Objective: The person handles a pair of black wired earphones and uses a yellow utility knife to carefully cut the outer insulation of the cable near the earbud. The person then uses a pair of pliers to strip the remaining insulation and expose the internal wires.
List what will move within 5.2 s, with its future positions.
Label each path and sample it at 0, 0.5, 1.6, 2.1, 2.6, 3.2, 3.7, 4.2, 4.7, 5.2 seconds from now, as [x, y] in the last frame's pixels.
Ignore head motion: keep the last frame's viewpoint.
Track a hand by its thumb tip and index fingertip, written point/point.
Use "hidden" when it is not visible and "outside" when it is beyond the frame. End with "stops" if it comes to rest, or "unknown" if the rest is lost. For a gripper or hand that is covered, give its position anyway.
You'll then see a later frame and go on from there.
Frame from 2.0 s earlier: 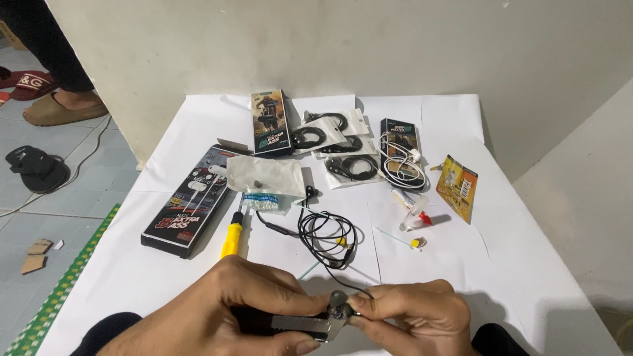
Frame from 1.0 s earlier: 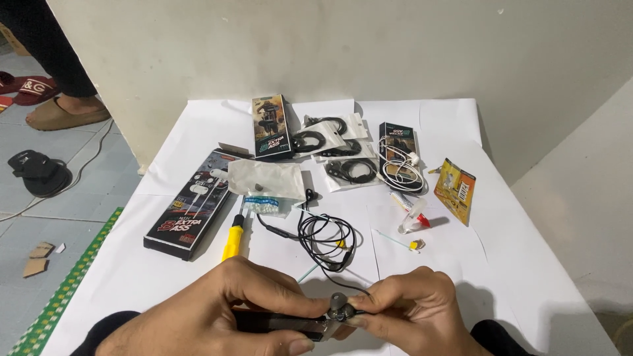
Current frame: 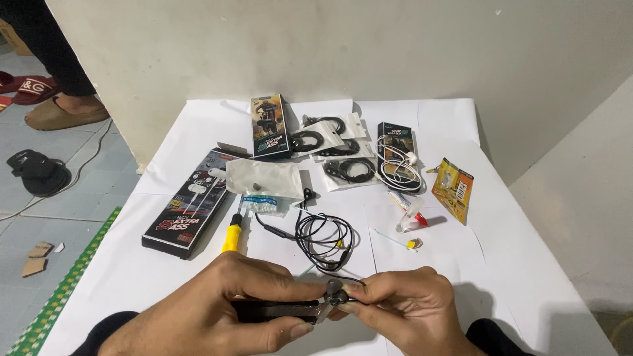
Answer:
yellow and black utility knife: [271, 310] [272, 308] [278, 307] [274, 309] [275, 317] [274, 313] [274, 315] [276, 312] [281, 316] [279, 322]
left hand: [309, 323]/[344, 297] [310, 323]/[335, 291] [321, 319]/[337, 281] [317, 324]/[341, 296] [308, 338]/[339, 305] [310, 330]/[345, 298] [309, 337]/[345, 294] [314, 334]/[339, 293] [317, 333]/[344, 283] [310, 338]/[344, 293]
right hand: [348, 306]/[347, 294] [351, 305]/[350, 290] [348, 295]/[352, 280] [349, 301]/[352, 299] [346, 314]/[350, 301] [351, 307]/[351, 294] [352, 311]/[352, 297] [345, 305]/[352, 296] [347, 294]/[348, 288] [346, 311]/[346, 303]

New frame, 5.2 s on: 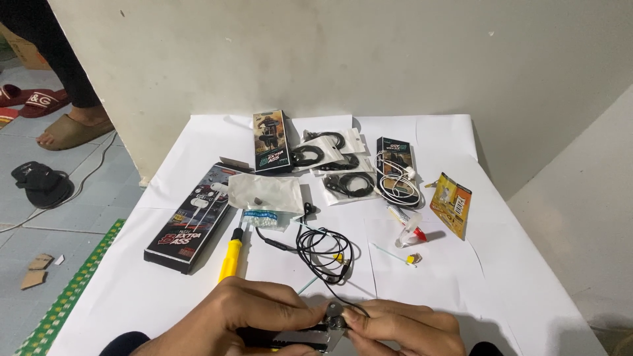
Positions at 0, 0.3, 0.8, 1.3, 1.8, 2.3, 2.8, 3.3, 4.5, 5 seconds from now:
left hand: [308, 355]/[341, 309] [312, 355]/[332, 315] outside/[334, 328] outside/[331, 335] outside/[341, 321] outside/[339, 326] [303, 355]/[344, 314] [305, 351]/[339, 317] [314, 352]/[340, 324] outside/[337, 324]
right hand: [343, 327]/[343, 319] [341, 324]/[344, 324] [342, 330]/[346, 326] [345, 333]/[351, 332] [350, 335]/[354, 329] [353, 332]/[357, 326] [349, 330]/[355, 327] [343, 330]/[345, 320] stops

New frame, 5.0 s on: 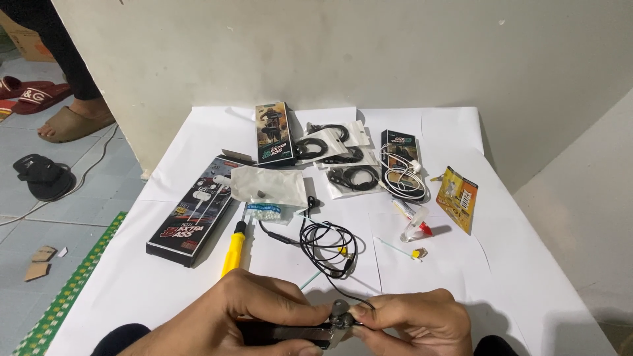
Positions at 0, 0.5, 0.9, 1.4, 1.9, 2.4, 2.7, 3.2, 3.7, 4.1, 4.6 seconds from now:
yellow and black utility knife: [278, 332] [275, 336] [272, 339] [272, 321] [273, 323] [274, 322] [267, 316] [272, 313] [272, 319] [274, 334] [275, 333]
left hand: [312, 354]/[342, 319] outside/[345, 336] outside/[333, 323] [306, 343]/[336, 292] [311, 340]/[341, 299] [309, 337]/[340, 300] [307, 333]/[330, 282] [316, 325]/[320, 306] [314, 321]/[329, 305] [310, 331]/[331, 321] [321, 347]/[342, 287]
right hand: [351, 325]/[355, 317] [352, 331]/[354, 327] [352, 335]/[355, 328] [350, 316]/[350, 311] [350, 313]/[349, 311] [349, 312]/[347, 308] [347, 317]/[348, 303] [332, 327]/[333, 320] [339, 330]/[322, 284] [333, 337]/[319, 308] [335, 322]/[332, 321]

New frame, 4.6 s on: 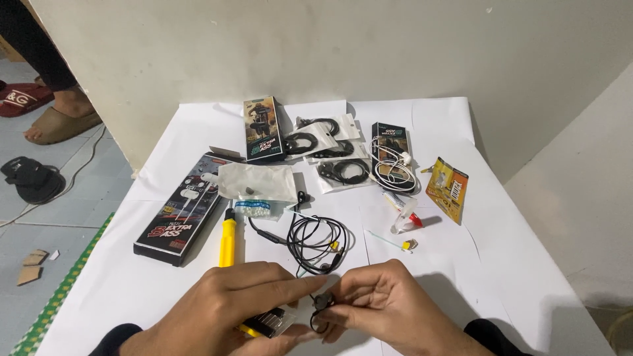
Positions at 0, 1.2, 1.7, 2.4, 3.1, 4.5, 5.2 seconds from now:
yellow and black utility knife: [261, 323] [270, 313] [269, 308] [262, 299] [263, 303] [267, 305] [266, 309]
left hand: [307, 336]/[328, 276] [303, 323]/[329, 262] [302, 319]/[324, 256] [303, 305]/[316, 269] [296, 309]/[321, 270] [298, 311]/[329, 274] [303, 314]/[326, 273]
right hand: [326, 311]/[322, 310] [323, 304]/[319, 301] [326, 296]/[314, 296] [328, 289]/[312, 283] [328, 290]/[313, 290] [328, 291]/[316, 299] [332, 291]/[322, 280]

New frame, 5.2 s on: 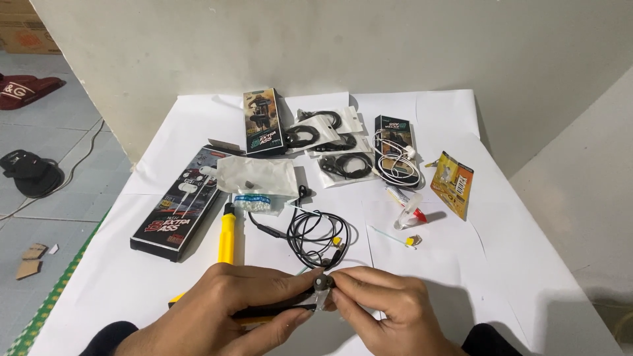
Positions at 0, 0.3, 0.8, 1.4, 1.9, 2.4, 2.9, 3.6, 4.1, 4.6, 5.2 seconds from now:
left hand: [305, 316]/[330, 273] [309, 315]/[331, 268] [310, 319]/[327, 271] [314, 319]/[331, 265] [314, 322]/[334, 276] [305, 325]/[334, 283] [305, 318]/[336, 291] [303, 319]/[333, 310] [302, 318]/[336, 313] [301, 315]/[332, 282] [310, 312]/[335, 274]
right hand: [335, 292]/[325, 280] [340, 290]/[335, 278] [341, 289]/[337, 276] [341, 286]/[340, 278] [342, 294]/[336, 280] [341, 301]/[336, 284] [335, 297]/[321, 287] [333, 296]/[320, 311] [332, 297]/[321, 311] [331, 295]/[317, 285] [336, 287]/[334, 271]

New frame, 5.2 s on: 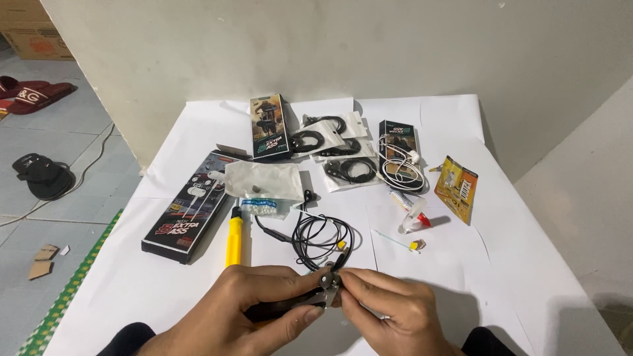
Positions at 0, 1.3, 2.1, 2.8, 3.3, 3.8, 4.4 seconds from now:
yellow and black utility knife: [277, 308] [275, 326] [279, 325] [280, 321] stops
left hand: [317, 315]/[341, 277] [305, 341]/[344, 290] [311, 336]/[339, 290] [314, 327]/[337, 280] [320, 324]/[343, 296] [322, 323]/[342, 278] [321, 324]/[345, 283]
right hand: [342, 291]/[339, 275] [344, 313]/[332, 298] [345, 312]/[332, 286] [346, 302]/[343, 287] [342, 297]/[340, 289] [345, 290]/[339, 285] [346, 301]/[343, 287]

